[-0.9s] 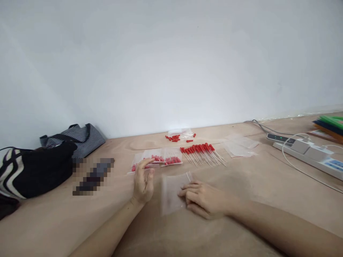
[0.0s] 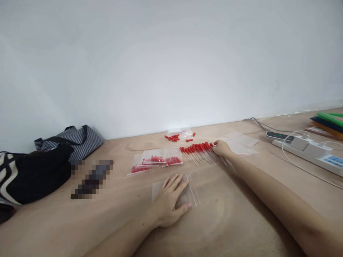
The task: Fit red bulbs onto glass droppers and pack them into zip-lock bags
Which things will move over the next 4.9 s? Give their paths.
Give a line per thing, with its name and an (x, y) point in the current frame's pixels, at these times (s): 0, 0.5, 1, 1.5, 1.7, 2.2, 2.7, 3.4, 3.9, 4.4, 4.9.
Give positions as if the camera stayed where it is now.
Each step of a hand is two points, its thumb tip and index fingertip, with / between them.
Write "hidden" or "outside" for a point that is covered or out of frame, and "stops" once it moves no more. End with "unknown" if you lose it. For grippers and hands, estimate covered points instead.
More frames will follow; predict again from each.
clear zip-lock bag: (175, 193) (175, 193) (175, 193) (177, 190) (179, 189) (187, 189) (191, 188) stops
glass dropper with red bulb: (217, 151) (207, 168) (206, 168) (189, 182) (183, 188) (185, 189) (188, 187) (187, 184) stops
glass dropper with red bulb: hidden hidden hidden hidden hidden hidden hidden (217, 154) (216, 158) (216, 161) (205, 171)
left hand: (189, 205)/(189, 181) (190, 205)/(188, 179) (190, 205)/(189, 179) (189, 202)/(188, 175) (193, 200)/(191, 179) (184, 193)/(186, 182) (182, 200)/(185, 179) stops
right hand: (212, 147)/(214, 144) (212, 158)/(215, 156) (208, 161)/(211, 160) (196, 176)/(198, 176) (195, 184)/(193, 182) (197, 181)/(195, 185) (198, 187)/(197, 185) (209, 153)/(211, 155) (205, 148)/(205, 144) (217, 155)/(219, 146) (210, 164)/(210, 161)

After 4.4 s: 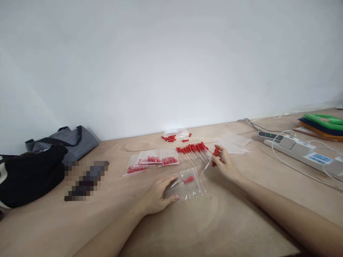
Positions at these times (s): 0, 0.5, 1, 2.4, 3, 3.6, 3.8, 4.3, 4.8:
glass dropper with red bulb: (210, 161) (200, 170) (186, 187) hidden hidden hidden hidden hidden hidden
glass dropper with red bulb: hidden hidden hidden (207, 148) (208, 166) (185, 188) hidden hidden hidden
glass dropper with red bulb: hidden hidden hidden hidden hidden hidden hidden (213, 153) (208, 146)
right hand: (211, 155)/(213, 146) (204, 163)/(204, 160) (196, 187)/(193, 188) (201, 145)/(203, 147) (209, 159)/(212, 155) (197, 188)/(197, 189) (195, 186)/(198, 187) (205, 145)/(207, 147) (206, 142)/(207, 145)

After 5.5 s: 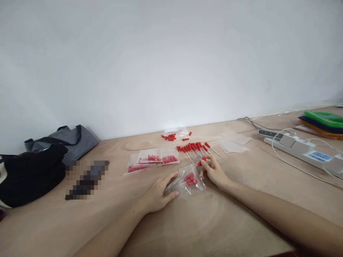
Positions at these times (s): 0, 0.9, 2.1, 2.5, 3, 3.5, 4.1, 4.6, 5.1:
glass dropper with red bulb: (195, 169) (181, 179) hidden hidden hidden hidden hidden hidden hidden
glass dropper with red bulb: (213, 150) (213, 150) (213, 150) (213, 145) (209, 163) (196, 176) (186, 183) hidden hidden
left hand: (177, 193)/(178, 174) (177, 193)/(179, 175) (176, 190)/(178, 175) (174, 196)/(179, 178) (173, 199)/(178, 175) (175, 197)/(178, 174) (175, 198)/(178, 175) (175, 196)/(180, 177) (167, 180)/(176, 176)
right hand: (201, 159)/(204, 159) (193, 178)/(197, 178) (211, 148)/(213, 145) (210, 144)/(214, 135) (209, 158)/(214, 151) (200, 173)/(203, 170) (199, 185)/(195, 180) (195, 189)/(195, 185) (196, 184)/(191, 182)

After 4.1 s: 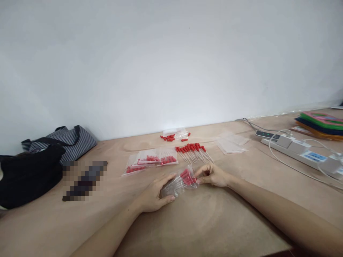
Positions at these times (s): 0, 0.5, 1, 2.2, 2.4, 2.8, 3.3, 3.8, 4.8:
clear zip-lock bag: (180, 183) (179, 184) (177, 181) (171, 177) (171, 177) (171, 176) (171, 175) (169, 177) (174, 174)
left hand: (173, 198)/(177, 175) (173, 197)/(178, 177) (166, 181)/(175, 177) (181, 191)/(180, 195) (180, 191)/(179, 195) (180, 191)/(180, 195) (179, 190)/(181, 193) (169, 190)/(170, 190) (170, 184)/(171, 187)
right hand: (197, 185)/(194, 181) (193, 189)/(194, 186) (195, 184)/(189, 183) (186, 181)/(188, 185) (184, 185)/(186, 187) (184, 183)/(188, 187) (185, 180)/(189, 182) (186, 178)/(182, 174) (188, 176)/(190, 177)

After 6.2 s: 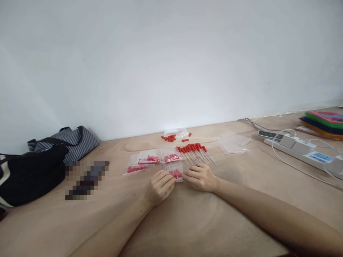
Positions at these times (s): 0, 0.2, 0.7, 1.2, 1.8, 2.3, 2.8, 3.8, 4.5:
clear zip-lock bag: (173, 171) (173, 171) (174, 171) (173, 171) (169, 179) (133, 145) (150, 155) stops
clear zip-lock bag: hidden hidden hidden hidden (229, 146) (231, 147) (233, 147) (177, 186) (175, 186)
left hand: (175, 181)/(178, 182) (173, 180)/(177, 181) (170, 181)/(175, 182) (169, 181)/(173, 181) (171, 189)/(176, 183) (135, 148)/(136, 142) (150, 161)/(153, 155) (173, 190)/(177, 181) (184, 199)/(183, 177)
right hand: (185, 179)/(184, 179) (184, 180)/(182, 179) (184, 180)/(181, 179) (180, 180)/(179, 179) (179, 192)/(177, 186) (220, 142)/(220, 142) (219, 150)/(221, 152) (184, 188)/(181, 186) (199, 149)/(200, 144)

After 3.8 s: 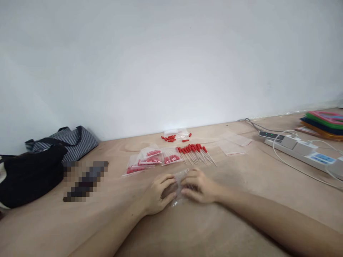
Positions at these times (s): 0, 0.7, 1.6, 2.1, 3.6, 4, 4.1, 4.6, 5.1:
glass dropper with red bulb: hidden (203, 151) (198, 167) (185, 185) (179, 189) stops
glass dropper with red bulb: hidden hidden hidden hidden (209, 154) (211, 151) (211, 150) (202, 164) (185, 178)
left hand: (173, 191)/(177, 182) (184, 200)/(183, 178) (184, 199)/(183, 177) (183, 197)/(183, 176) (174, 193)/(180, 187) (174, 193)/(181, 185) (174, 194)/(181, 184) (174, 194)/(179, 177) (175, 194)/(179, 176)
right hand: (184, 189)/(182, 188) (199, 150)/(201, 144) (200, 160)/(203, 155) (191, 187)/(191, 182) (204, 151)/(206, 149) (206, 145)/(207, 143) (210, 145)/(209, 140) (203, 158)/(206, 155) (193, 174)/(191, 172)

